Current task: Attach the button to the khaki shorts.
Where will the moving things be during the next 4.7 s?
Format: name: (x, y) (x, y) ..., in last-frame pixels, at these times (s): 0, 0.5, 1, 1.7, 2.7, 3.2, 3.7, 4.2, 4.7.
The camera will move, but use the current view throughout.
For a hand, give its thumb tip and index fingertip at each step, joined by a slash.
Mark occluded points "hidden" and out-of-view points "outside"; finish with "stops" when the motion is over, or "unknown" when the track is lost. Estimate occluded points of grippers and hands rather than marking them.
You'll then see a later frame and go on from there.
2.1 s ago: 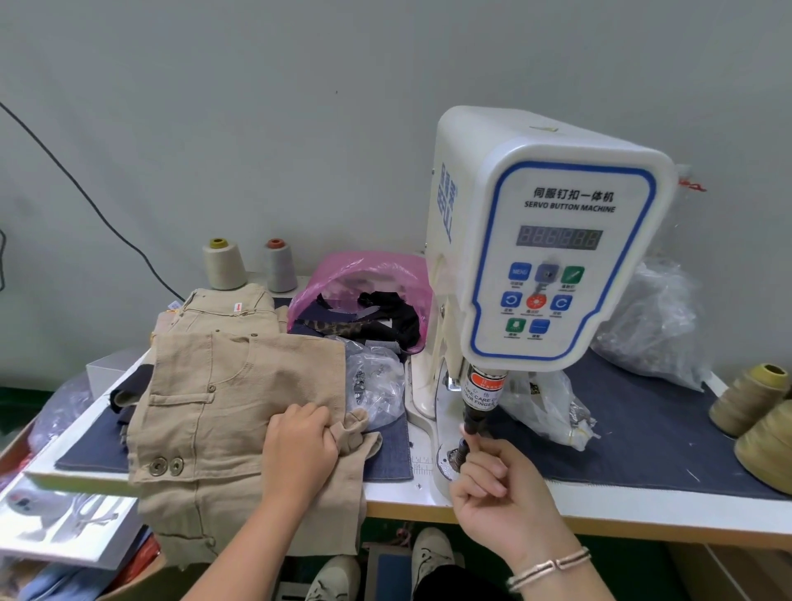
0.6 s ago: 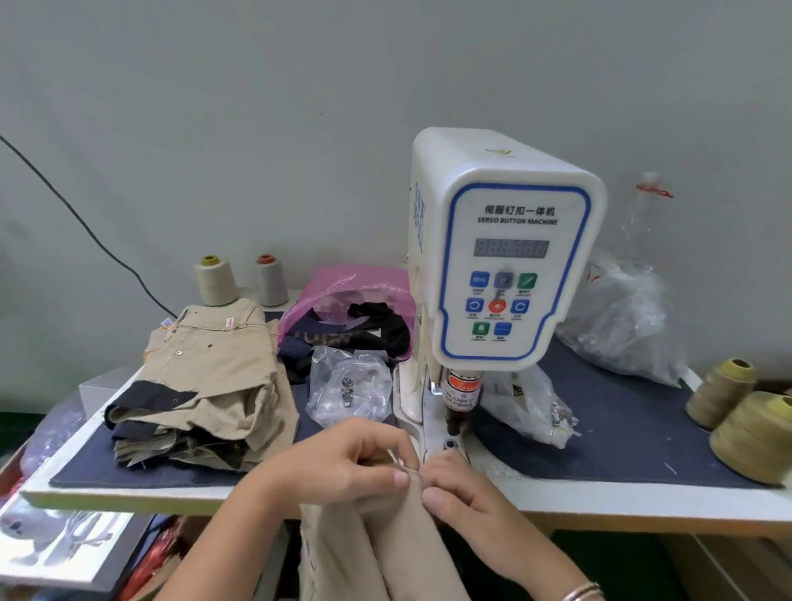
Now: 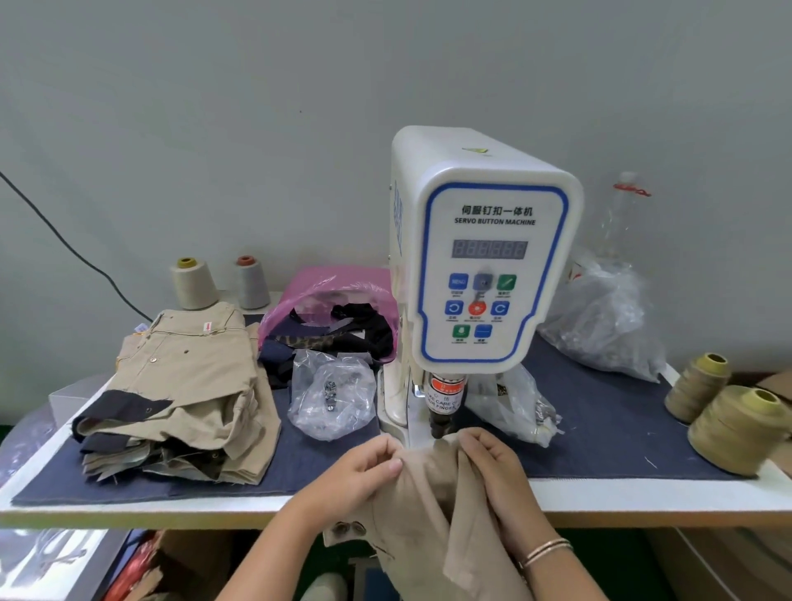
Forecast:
khaki shorts: (431, 520) (425, 519) (427, 527) (394, 530) (389, 531) (387, 533) (385, 539) (386, 541) (363, 555)
small metal button: hidden hidden hidden hidden (502, 386) (444, 458) (448, 438) (444, 432) hidden
left hand: (407, 463)/(403, 473) (406, 464)/(404, 463) (408, 468)/(402, 468) (366, 459)/(359, 468) (365, 461)/(360, 469) (367, 463)/(360, 471) (367, 461)/(360, 470) (367, 461)/(358, 469) (372, 458)/(362, 471)
right hand: (456, 439)/(446, 449) (459, 443)/(452, 455) (460, 455)/(466, 473) (498, 383)/(495, 386) (505, 387)/(502, 390) (436, 449)/(437, 456) (439, 441)/(433, 446) (444, 433)/(433, 445) (394, 455)/(370, 453)

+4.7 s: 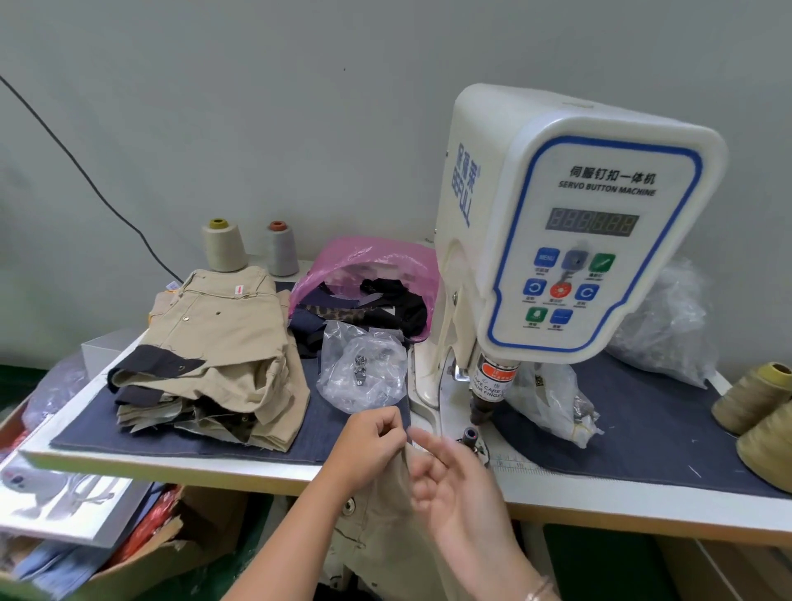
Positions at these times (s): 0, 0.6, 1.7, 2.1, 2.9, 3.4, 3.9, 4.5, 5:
khaki shorts: (390, 533) (408, 535) (424, 560) (427, 558) (489, 525) (462, 522) (506, 513) (459, 518) (420, 537)
left hand: (403, 437)/(393, 449) (409, 431)/(388, 446) (401, 441)/(391, 450) (400, 442)/(391, 451) (404, 452)/(404, 424) (471, 415)/(475, 417) (422, 468)/(414, 467) (420, 387)/(415, 393) (395, 392)/(398, 386)
right hand: (431, 437)/(406, 433) (370, 369)/(360, 375) (470, 427)/(473, 436) (475, 438)/(467, 424) (560, 439)/(561, 446) (500, 465)/(519, 423) (550, 393)/(573, 432) (468, 484)/(456, 465) (473, 487)/(477, 498)

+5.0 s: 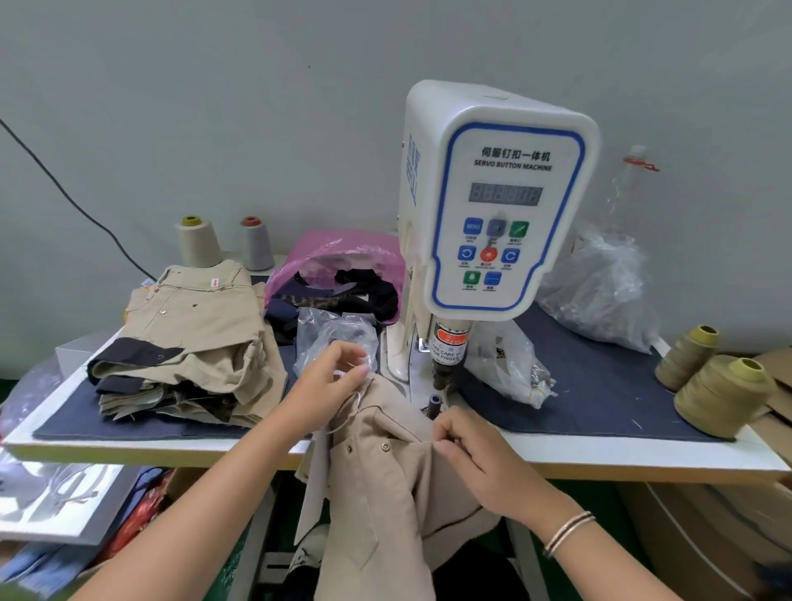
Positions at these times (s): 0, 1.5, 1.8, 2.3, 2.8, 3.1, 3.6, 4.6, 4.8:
khaki shorts: (390, 489) (438, 498) (417, 483) (418, 484) (420, 483) (428, 497) (455, 509) (387, 457) (387, 458)
left hand: (365, 367)/(368, 361) (423, 425)/(420, 436) (400, 399)/(406, 395) (406, 405)/(395, 400) (405, 410)/(393, 402) (390, 443)/(408, 415) (423, 492)/(426, 482) (361, 376)/(362, 386) (361, 377)/(362, 387)
right hand: (434, 441)/(437, 449) (461, 417)/(467, 412) (449, 394)/(458, 395) (454, 401)/(465, 397) (456, 400)/(468, 398) (465, 408)/(481, 404) (479, 406)/(498, 399) (495, 362)/(495, 358) (496, 354)/(495, 353)

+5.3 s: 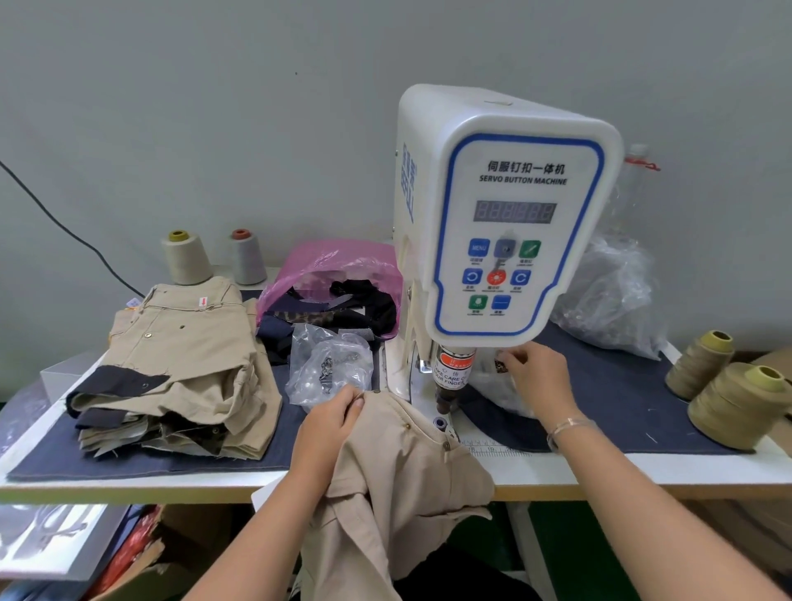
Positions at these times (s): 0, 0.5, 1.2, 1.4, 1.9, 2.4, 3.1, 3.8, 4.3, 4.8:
khaki shorts: (390, 489) (382, 501) (373, 500) (360, 508) (362, 521) stops
small metal button: (501, 363) (450, 427) (448, 412) hidden hidden hidden hidden hidden hidden hidden
left hand: (359, 399)/(359, 412) (359, 407)/(354, 426) (356, 409)/(357, 425) (361, 407)/(356, 428) (353, 412)/(349, 412) (355, 415)/(352, 422) (351, 412)/(349, 415) (359, 414)/(353, 434) (359, 414)/(352, 436) (361, 411)/(360, 434)
right hand: (507, 353)/(504, 370) (443, 420)/(452, 432) (452, 414)/(443, 418) (403, 433)/(389, 419) (344, 375)/(336, 381) (333, 373)/(329, 376) (316, 370)/(316, 370) (323, 368)/(323, 371) (327, 365)/(331, 372) (355, 411)/(358, 408)

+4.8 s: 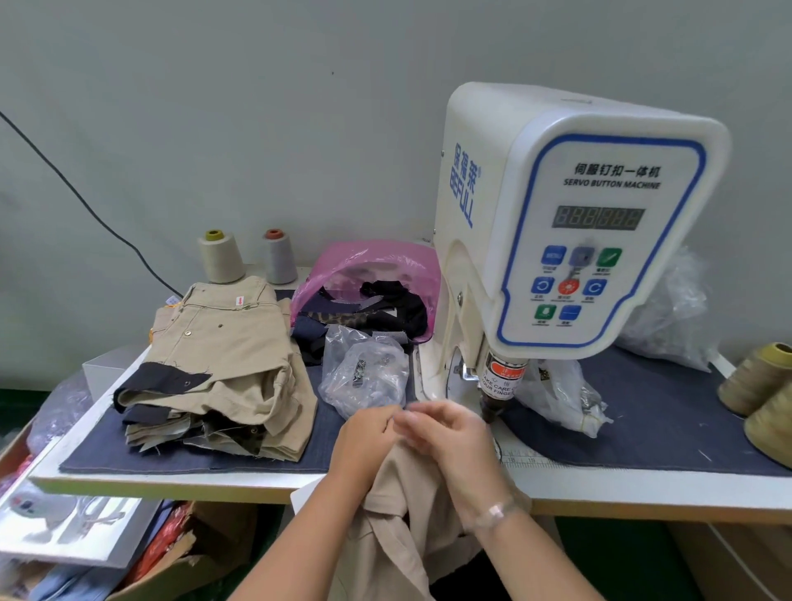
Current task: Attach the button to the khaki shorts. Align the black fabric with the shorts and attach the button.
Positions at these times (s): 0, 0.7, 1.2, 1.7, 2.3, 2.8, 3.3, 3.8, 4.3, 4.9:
khaki shorts: (402, 527) (421, 502) (421, 502) (406, 524) (410, 502) (342, 484) (342, 476) stops
small metal button tack: (389, 423) (482, 427) (480, 427) hidden hidden hidden hidden hidden hidden hidden
left hand: (397, 416)/(397, 440) (392, 413)/(392, 435) (395, 417)/(391, 437) (423, 418)/(422, 437) (348, 470)/(359, 489) (278, 406)/(287, 407) (289, 409)/(296, 409) stops
right hand: (398, 418)/(401, 415) (481, 431)/(481, 436) (481, 436)/(478, 434) (426, 464)/(423, 432) (453, 405)/(445, 396) (353, 340)/(354, 328) (387, 320)/(381, 317) (400, 269)/(394, 289) (384, 306)/(377, 308) (369, 296)/(363, 296)

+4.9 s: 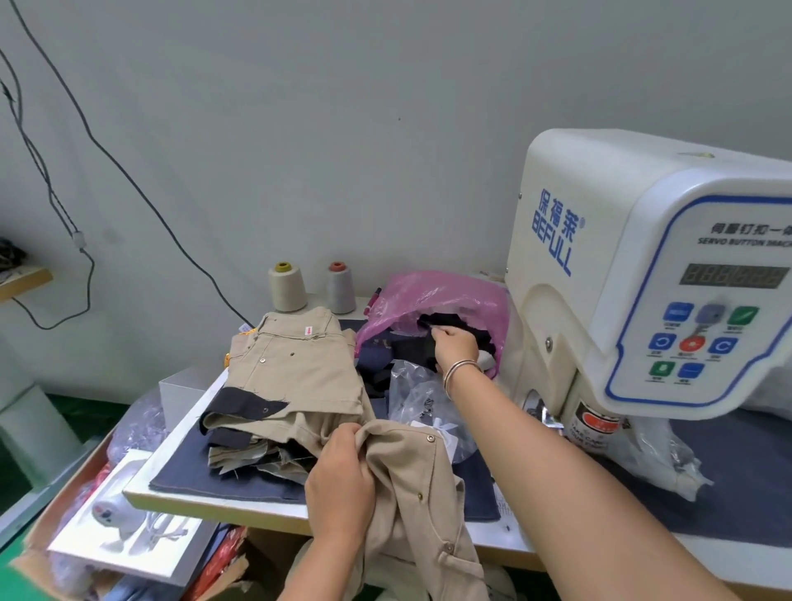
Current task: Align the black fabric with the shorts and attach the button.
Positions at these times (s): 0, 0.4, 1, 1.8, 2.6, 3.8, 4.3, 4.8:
khaki shorts: (415, 514) (410, 532) (445, 591) outside outside outside outside outside
black fabric piece: (418, 349) (378, 366) (509, 538) (581, 514) (454, 532) (541, 529) (567, 550) (574, 554)
left hand: (359, 443)/(363, 441) (365, 443)/(370, 440) (435, 469)/(412, 435) (447, 484)/(458, 475) (463, 517)/(460, 501) (475, 484)/(467, 507) (493, 514)/(481, 534) (520, 563)/(518, 522)
right hand: (433, 330)/(426, 330) (403, 369)/(395, 340) (476, 525)/(462, 485) (571, 511)/(562, 464) (459, 553)/(459, 480) (569, 486)/(607, 525) (591, 512)/(638, 551) (590, 516)/(631, 551)

